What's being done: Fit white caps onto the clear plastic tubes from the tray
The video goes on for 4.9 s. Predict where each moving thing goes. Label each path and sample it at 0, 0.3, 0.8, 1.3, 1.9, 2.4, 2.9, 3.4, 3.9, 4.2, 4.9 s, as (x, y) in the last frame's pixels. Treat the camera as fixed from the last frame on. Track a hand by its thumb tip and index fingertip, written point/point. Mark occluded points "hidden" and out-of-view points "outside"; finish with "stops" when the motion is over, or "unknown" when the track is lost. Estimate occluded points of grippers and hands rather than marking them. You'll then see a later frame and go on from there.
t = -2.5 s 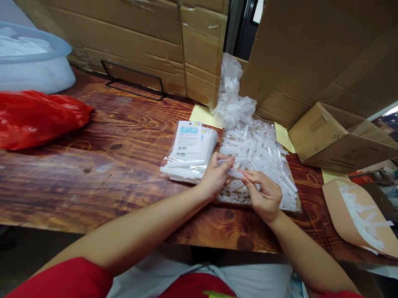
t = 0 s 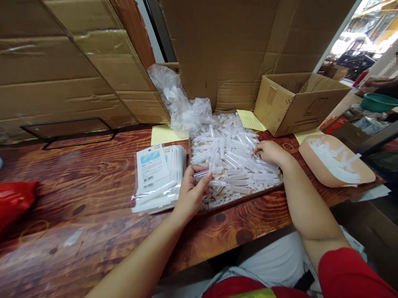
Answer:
clear plastic tube: (217, 183) (217, 184) hidden hidden hidden (211, 183) (209, 184) (208, 184) (208, 188) (210, 192) (215, 194)
left hand: (214, 172)/(206, 172) (214, 173)/(207, 173) (213, 176)/(208, 175) (213, 176)/(208, 175) (211, 175)/(208, 174) (205, 170)/(203, 172) (202, 168)/(199, 174) (200, 169)/(197, 173) (202, 170)/(198, 175) (204, 172)/(201, 177) (211, 176)/(204, 179)
right hand: (260, 151)/(253, 153) (253, 138)/(248, 137) (226, 129)/(228, 125) (225, 130)/(226, 126) (233, 113)/(232, 118) (233, 157)/(235, 153) (224, 154)/(222, 145) (219, 170)/(215, 164) (219, 174)/(219, 166) (219, 175)/(220, 173) (215, 169)/(227, 177)

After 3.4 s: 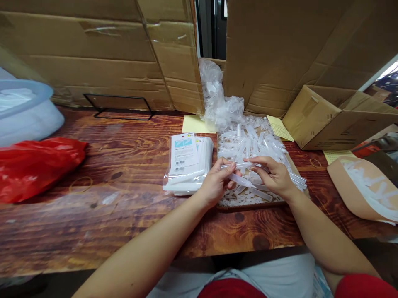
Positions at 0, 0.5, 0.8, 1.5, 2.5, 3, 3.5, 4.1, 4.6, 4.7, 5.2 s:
clear plastic tube: (241, 180) (241, 184) (243, 188) (247, 191) hidden hidden hidden hidden hidden hidden hidden
clear plastic tube: hidden hidden hidden hidden hidden hidden hidden (243, 187) (243, 186) (246, 178) (245, 174)
left hand: (239, 164)/(230, 167) (241, 165)/(231, 169) (243, 167)/(234, 172) (249, 173)/(236, 174) (248, 171)/(239, 170) (247, 170)/(236, 172) (247, 173)/(234, 175) (249, 176)/(234, 176) (250, 178)/(235, 177) (250, 178)/(235, 177) (251, 177)/(245, 177)
right hand: (252, 169)/(248, 162) (250, 173)/(251, 166) (251, 174)/(250, 173) (252, 168)/(256, 178) (285, 145)/(279, 145) (251, 170)/(256, 164) (249, 179)/(256, 172) (252, 173)/(254, 181) (251, 174)/(254, 183) (249, 177)/(252, 180) (251, 178)/(247, 175)

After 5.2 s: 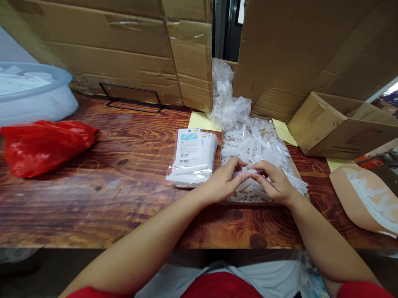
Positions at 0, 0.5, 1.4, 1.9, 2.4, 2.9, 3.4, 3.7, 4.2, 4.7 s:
clear plastic tube: (248, 171) (247, 175) (253, 168) (293, 140) (259, 174) hidden hidden hidden hidden hidden
left hand: (253, 174)/(247, 174) (247, 179)/(239, 180) (251, 176)/(245, 165) (239, 174)/(234, 173) (236, 171)/(230, 169) (232, 173)/(239, 172) (231, 173)/(237, 172) (239, 166)/(244, 164) (247, 169)/(243, 171) unknown
right hand: (253, 175)/(250, 172) (250, 170)/(255, 181) (259, 166)/(259, 168) (293, 148)/(296, 143) (260, 172)/(260, 172) (250, 193)/(244, 199) (250, 187)/(246, 191) (251, 179)/(246, 180) (256, 165)/(258, 164) (258, 168)/(255, 168)

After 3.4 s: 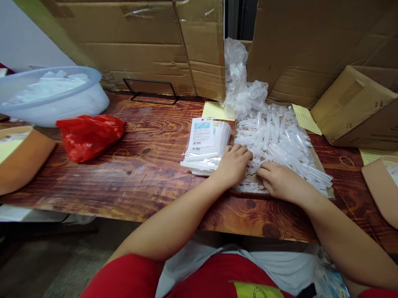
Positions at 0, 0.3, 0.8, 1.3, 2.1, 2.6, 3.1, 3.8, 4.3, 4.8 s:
clear plastic tube: hidden hidden (263, 162) (265, 161) (238, 142) (246, 151) (255, 159) (255, 165) stops
left hand: (244, 163)/(250, 161) (252, 155)/(257, 153) (261, 158)/(256, 159) unknown
right hand: (263, 177)/(259, 181) (265, 169)/(260, 170) (271, 153)/(273, 152) (273, 156)/(270, 157) (252, 147)/(248, 151) (253, 141)/(250, 139) (258, 161)/(260, 156) (262, 171)/(259, 169) (257, 160)/(258, 162) (256, 163)/(257, 166)

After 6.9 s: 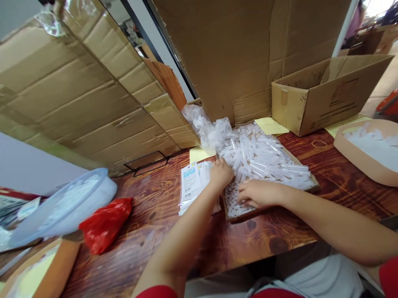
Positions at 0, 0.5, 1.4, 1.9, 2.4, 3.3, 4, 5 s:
clear plastic tube: hidden (221, 165) (218, 183) (214, 189) (209, 189) (200, 189) (204, 187) (216, 183)
left hand: (226, 169)/(226, 164) (233, 167)/(231, 166) (222, 180)/(218, 183) (226, 183)/(229, 189) unknown
right hand: (243, 203)/(242, 206) (244, 194)/(242, 198) (234, 185)/(225, 184) (235, 183)/(241, 183) (229, 185)/(237, 182) (230, 170)/(230, 165) (229, 180)/(237, 184) (258, 145)/(259, 141)

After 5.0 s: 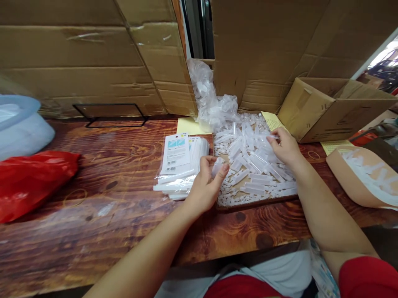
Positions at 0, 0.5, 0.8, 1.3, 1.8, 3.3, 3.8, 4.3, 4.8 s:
clear plastic tube: (217, 166) (214, 160) (212, 155) (207, 155) hidden (232, 167) (231, 173) stops
right hand: (267, 139)/(269, 135) (225, 152)/(222, 152) (222, 155)/(217, 152) (220, 153)/(222, 152) (228, 144)/(227, 146) (243, 165)/(241, 145) (241, 172)/(223, 160) (234, 170)/(239, 171) (233, 170)/(239, 173)

